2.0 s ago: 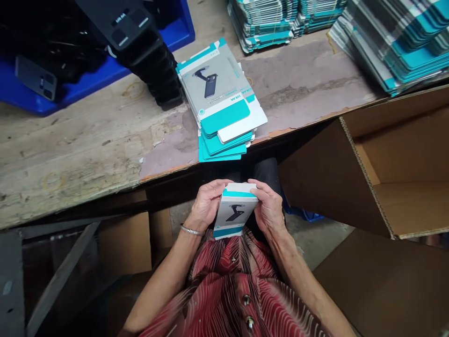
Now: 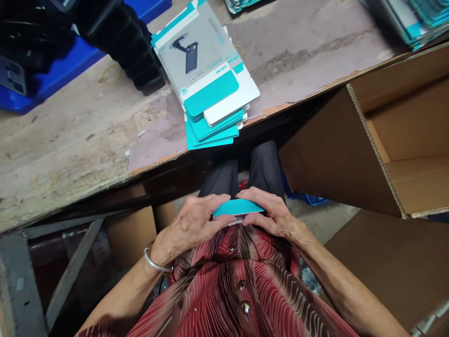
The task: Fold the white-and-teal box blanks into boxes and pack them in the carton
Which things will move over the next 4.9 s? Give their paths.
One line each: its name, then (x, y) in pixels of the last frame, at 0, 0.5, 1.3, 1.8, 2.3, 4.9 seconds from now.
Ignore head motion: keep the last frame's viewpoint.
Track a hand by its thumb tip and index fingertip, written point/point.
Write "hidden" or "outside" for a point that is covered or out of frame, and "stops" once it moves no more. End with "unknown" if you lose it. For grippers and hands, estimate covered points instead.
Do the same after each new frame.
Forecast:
white-and-teal product box: (238, 210) (219, 186) (256, 204) (239, 217) (242, 203) hidden
left hand: (233, 219)/(235, 209) (159, 177)/(163, 176) (225, 213)/(222, 192) (233, 229)/(233, 211) (239, 220)/(235, 214) unknown
right hand: (243, 226)/(235, 203) (294, 190)/(296, 180) (270, 197)/(266, 207) (243, 216)/(242, 220) (245, 213)/(243, 211) unknown

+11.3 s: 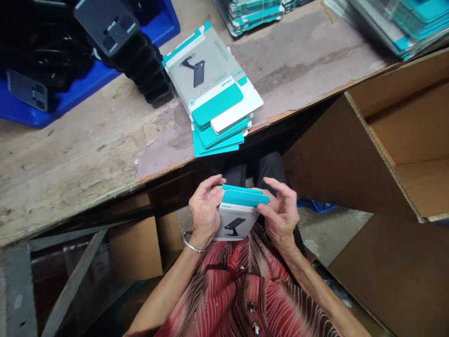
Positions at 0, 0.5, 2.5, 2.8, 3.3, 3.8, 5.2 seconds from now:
white-and-teal product box: (238, 214) (230, 213) (220, 225) (259, 188) (284, 88) stops
white-and-teal product box: (210, 78) (210, 78) (210, 78) (210, 78) (201, 84) (220, 84) (245, 228)
right hand: (261, 203)/(270, 184) (245, 198)/(242, 189) (236, 200)/(228, 200) (274, 135)/(273, 124) (219, 57)/(228, 69) (248, 96)/(259, 97) (256, 189)/(271, 163)

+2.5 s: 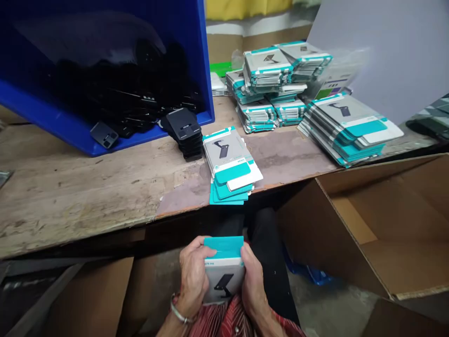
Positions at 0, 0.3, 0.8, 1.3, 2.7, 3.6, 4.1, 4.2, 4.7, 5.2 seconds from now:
white-and-teal product box: (224, 270) (261, 239) (279, 173) stops
white-and-teal product box: (230, 157) (230, 157) (227, 157) (247, 175) (250, 270) (290, 293) (254, 261) (254, 266) (248, 265) (247, 261)
right hand: (241, 247)/(233, 246) (273, 202)/(272, 192) (242, 148)/(245, 152) (260, 183)/(265, 180) (261, 238)/(271, 221) (308, 258)/(316, 250) (274, 257)/(263, 244) (285, 243)/(269, 231) (277, 233)/(267, 229) (272, 234)/(268, 235)

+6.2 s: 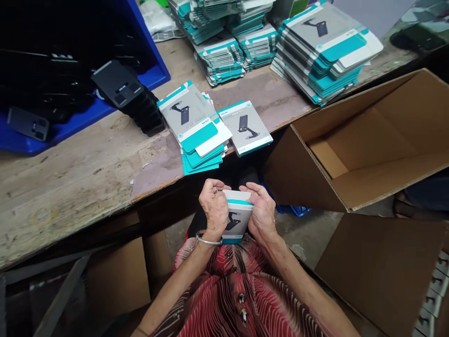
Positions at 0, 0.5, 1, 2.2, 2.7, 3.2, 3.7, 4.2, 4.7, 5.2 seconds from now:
white-and-teal product box: (236, 216) (230, 214) (226, 212) (224, 220) (225, 217) (213, 204) (230, 196) (229, 221) (227, 224) (225, 227)
left hand: (221, 194)/(222, 185) (216, 194)/(216, 183) (214, 187)/(215, 182) (222, 213)/(221, 209) (223, 209)/(223, 212) (201, 202)/(197, 194) (202, 211)/(201, 207) (217, 228)/(217, 212) (218, 236)/(222, 225) (218, 232)/(223, 227)
right hand: (246, 196)/(248, 184) (250, 186)/(241, 188) (240, 193)/(239, 187) (235, 210)/(234, 209) (235, 201)/(235, 206) (246, 194)/(247, 180) (269, 188)/(271, 190) (238, 215)/(234, 220) (233, 224)/(235, 233) (229, 226)/(229, 231)

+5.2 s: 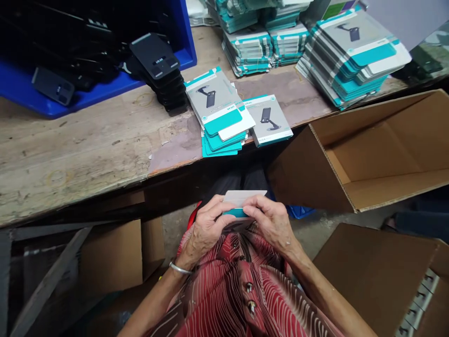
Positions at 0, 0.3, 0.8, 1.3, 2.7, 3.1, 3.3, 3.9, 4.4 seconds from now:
white-and-teal product box: (241, 206) (240, 200) (238, 198) (237, 196) (240, 189) (223, 187) (217, 201) (242, 210) (240, 202)
black folding phone stand: (154, 57) (154, 57) (154, 57) (154, 57) (154, 57) (138, 48) (174, 5) (256, 186) hidden
left hand: (234, 210)/(238, 207) (238, 209)/(246, 200) (232, 203)/(238, 202) (230, 201)/(230, 206) (234, 194)/(233, 203) (210, 189)/(212, 199) (208, 189)/(214, 195) (240, 191)/(232, 194) (243, 196)/(239, 192)
right hand: (246, 205)/(245, 210) (245, 198)/(249, 200) (240, 208)/(236, 202) (244, 199)/(241, 204) (182, 71)/(194, 63) (121, 36)/(145, 34) outside/(161, 30) (267, 186)/(251, 170) (253, 211)/(240, 199)

